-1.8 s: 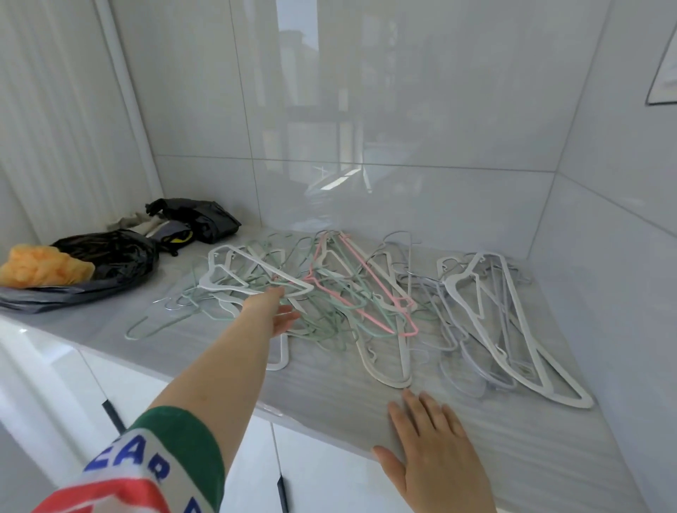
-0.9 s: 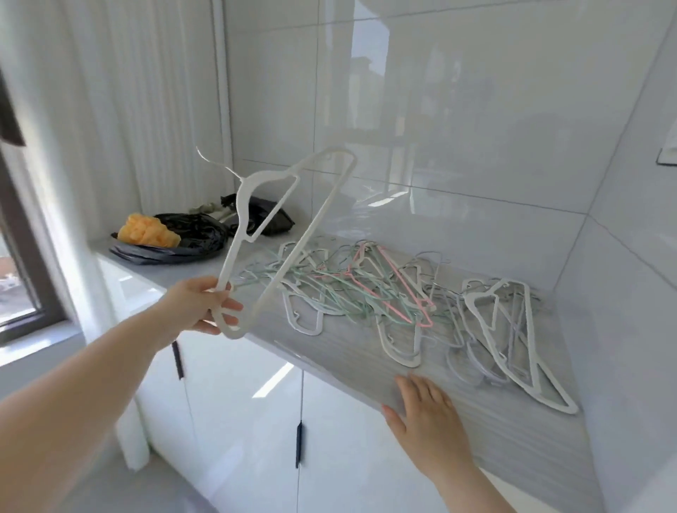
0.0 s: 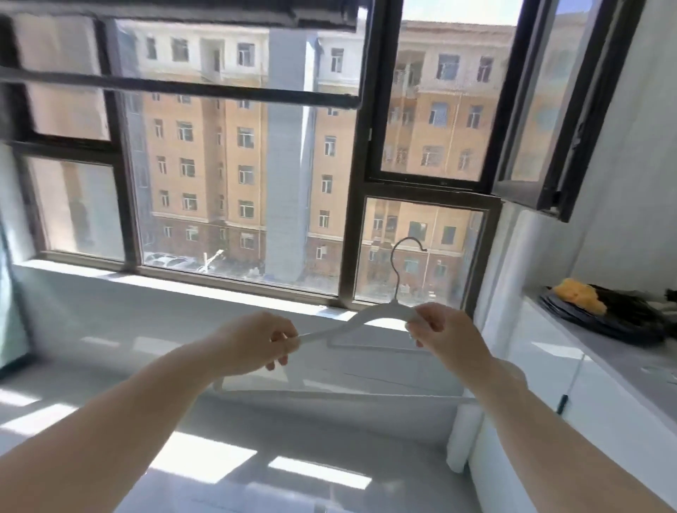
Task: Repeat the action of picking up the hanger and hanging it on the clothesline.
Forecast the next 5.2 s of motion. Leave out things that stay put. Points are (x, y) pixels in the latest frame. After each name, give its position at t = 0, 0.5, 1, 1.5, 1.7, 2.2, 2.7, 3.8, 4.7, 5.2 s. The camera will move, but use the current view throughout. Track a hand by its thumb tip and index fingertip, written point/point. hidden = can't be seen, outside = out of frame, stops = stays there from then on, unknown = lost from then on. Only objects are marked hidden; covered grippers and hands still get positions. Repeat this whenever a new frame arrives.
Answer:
white plastic hanger: (376, 349) outside outside outside outside outside outside outside outside hidden
left hand: (299, 339)/(298, 351) outside outside outside outside outside outside outside outside outside
right hand: (407, 326)/(405, 331) outside outside outside outside outside outside outside outside outside/(8, 448)

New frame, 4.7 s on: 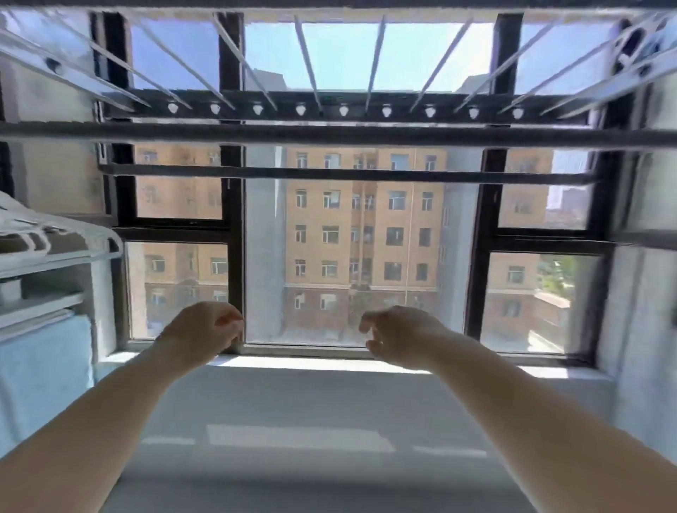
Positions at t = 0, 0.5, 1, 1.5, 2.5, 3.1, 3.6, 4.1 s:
left hand: (240, 322)/(246, 329) outside outside outside outside outside outside outside
right hand: (363, 333)/(355, 321) outside outside outside outside outside outside outside

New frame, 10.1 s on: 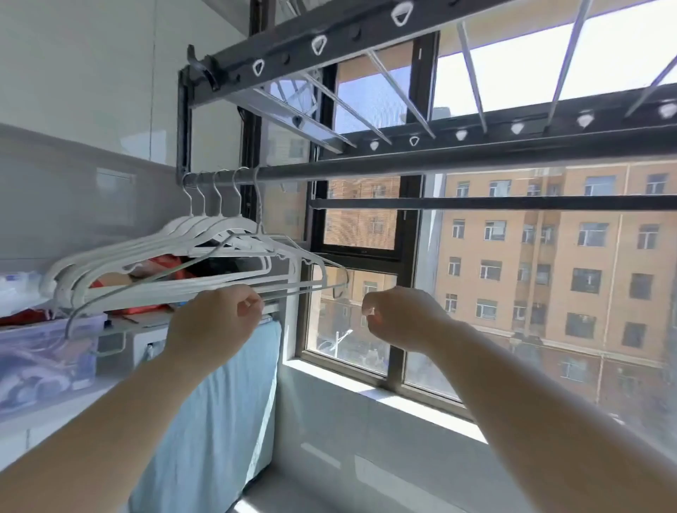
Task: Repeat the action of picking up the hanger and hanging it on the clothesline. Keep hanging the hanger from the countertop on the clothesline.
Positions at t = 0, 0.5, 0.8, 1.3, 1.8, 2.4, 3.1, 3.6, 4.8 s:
left hand: (258, 296)/(261, 303) outside unknown
right hand: (369, 307)/(357, 303) outside unknown

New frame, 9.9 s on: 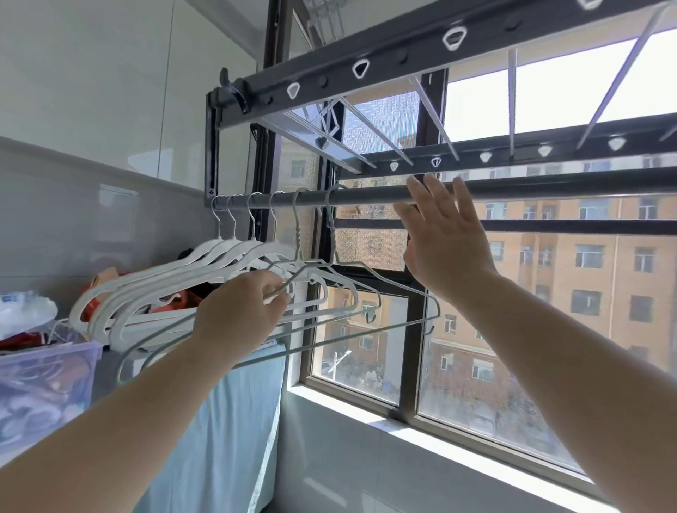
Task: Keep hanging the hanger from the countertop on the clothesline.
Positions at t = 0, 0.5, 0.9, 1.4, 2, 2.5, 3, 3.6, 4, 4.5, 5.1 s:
left hand: (287, 285)/(282, 273) (420, 323)/(434, 323) outside unknown
right hand: (407, 232)/(394, 193) (520, 296)/(499, 277) unknown

